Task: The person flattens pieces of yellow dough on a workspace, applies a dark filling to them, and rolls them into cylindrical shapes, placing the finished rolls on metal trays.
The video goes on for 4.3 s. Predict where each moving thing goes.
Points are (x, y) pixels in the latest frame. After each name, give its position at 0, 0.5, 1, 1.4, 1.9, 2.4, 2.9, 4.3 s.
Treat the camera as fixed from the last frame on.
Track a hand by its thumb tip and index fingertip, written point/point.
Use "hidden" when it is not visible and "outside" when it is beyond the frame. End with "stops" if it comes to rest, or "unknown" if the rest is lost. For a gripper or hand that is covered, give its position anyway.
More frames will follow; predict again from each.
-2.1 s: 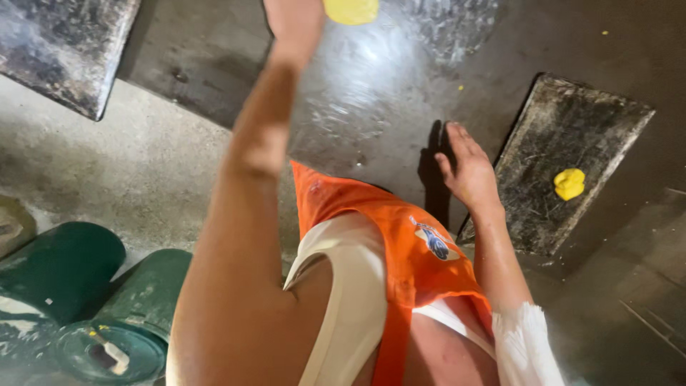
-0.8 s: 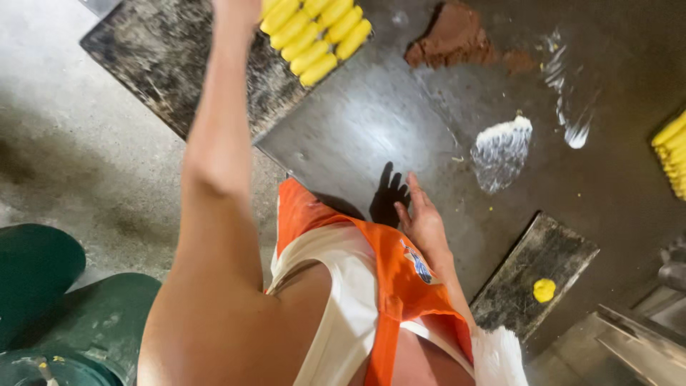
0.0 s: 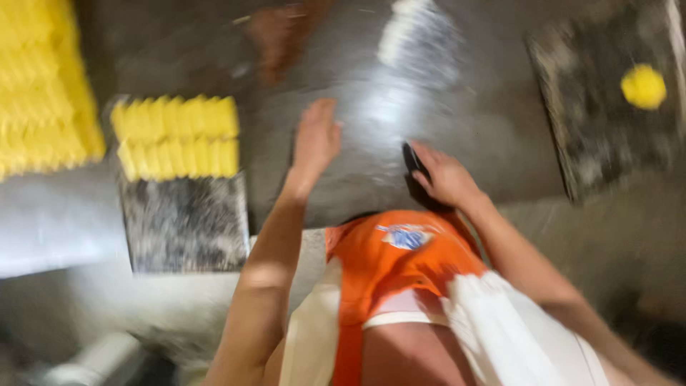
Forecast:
yellow dough piece: (642, 89) (642, 89) (608, 136) (519, 145) (399, 173) (369, 142) (365, 141) (400, 108)
yellow dough piece: (646, 80) (646, 80) (599, 166) (625, 153) (625, 153) (625, 153) (625, 153) (656, 132)
left hand: (329, 126)/(324, 106) (567, 158)/(601, 141) (526, 120)/(535, 95) (472, 140)/(466, 130) (387, 169)/(381, 159) (362, 136)/(357, 134) (350, 140)/(344, 133) (536, 182)/(549, 157)
right hand: (416, 176)/(414, 144) (567, 194)/(595, 181) (555, 170)/(571, 159) (551, 145)/(574, 124) (435, 120)/(443, 90) (372, 172)/(381, 135) (355, 185)/(373, 136) (640, 134)/(648, 116)

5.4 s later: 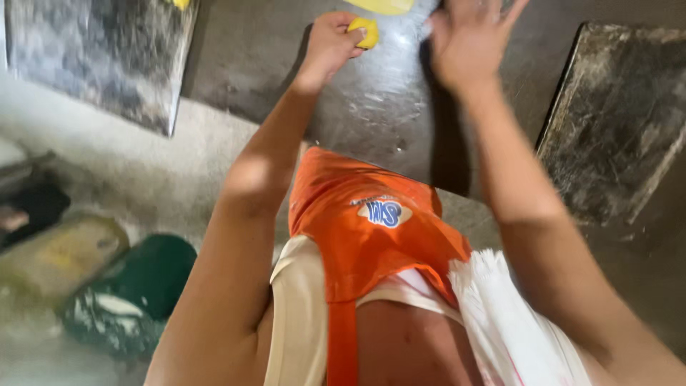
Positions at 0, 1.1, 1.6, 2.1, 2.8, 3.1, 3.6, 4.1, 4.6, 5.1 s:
yellow dough piece: (382, 4) (382, 4) (382, 4) (382, 4) outside outside outside outside (455, 4) (402, 12)
yellow dough piece: (363, 32) (408, 21) outside outside outside outside outside (412, 35) (402, 107) (402, 107)
left hand: (364, 30)/(364, 21) (363, 0)/(354, 1) (426, 26)/outside (422, 27)/outside outside (402, 22)/outside (401, 28)/outside (392, 23)/(384, 20) (454, 63)/(438, 28) (393, 48)/(375, 28)

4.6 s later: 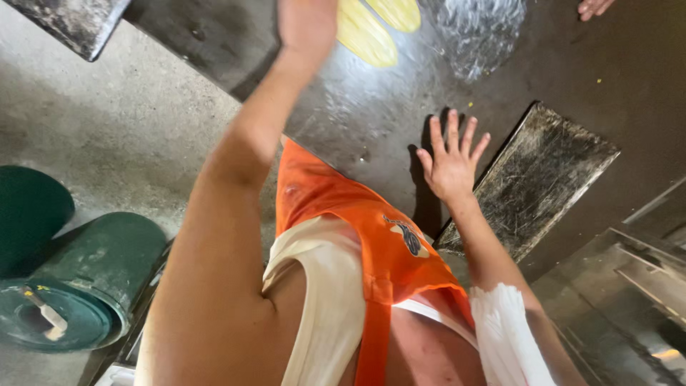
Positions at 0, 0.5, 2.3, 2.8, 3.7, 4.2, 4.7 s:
yellow dough piece: (394, 10) outside hidden hidden hidden hidden hidden
yellow dough piece: (366, 36) (366, 36) outside outside outside hidden hidden
left hand: (382, 64)/(376, 23) (329, 28)/outside outside outside outside unknown
right hand: (418, 152)/(433, 120) (429, 154)/(453, 123) (393, 138)/(414, 105) (414, 145)/(441, 112) (404, 146)/(428, 111) (357, 147)/(371, 108) (337, 158)/(360, 126)

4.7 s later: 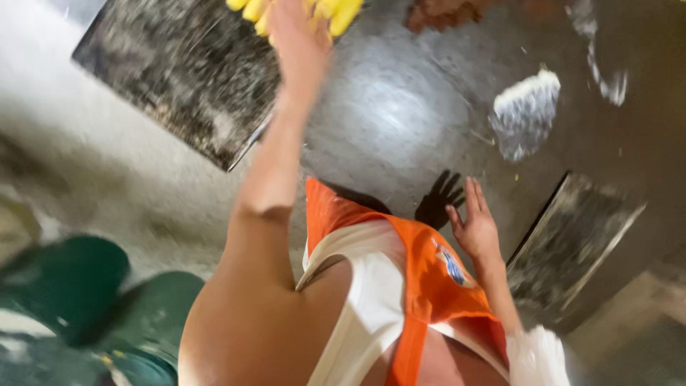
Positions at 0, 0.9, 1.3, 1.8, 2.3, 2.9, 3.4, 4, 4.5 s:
yellow dough piece: hidden hidden hidden hidden hidden outside outside (409, 29) (417, 31)
left hand: (348, 30)/outside (441, 128)/(443, 83) (436, 108)/(435, 70) outside outside outside outside (388, 26)/(386, 22) (394, 9)/(394, 4)
right hand: (449, 204)/(472, 175) (512, 179)/(543, 156) (498, 147)/(524, 112) (422, 112)/(441, 71) (445, 139)/(481, 120) (467, 133)/(501, 119) unknown

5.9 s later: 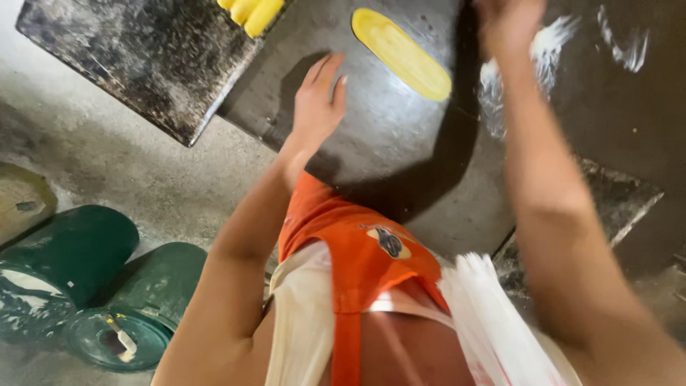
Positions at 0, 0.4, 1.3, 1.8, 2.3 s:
yellow dough piece: (401, 54) (396, 66) (341, 42) (388, 44) hidden
left hand: (342, 78)/(339, 55) (367, 76)/(378, 34) (381, 61)/(373, 27) (377, 46)/(375, 28) (255, 52)/(229, 16)
right hand: (483, 2)/outside (392, 126)/(404, 88) (419, 199)/(443, 173) (419, 197)/(439, 167) (408, 196)/(430, 167)

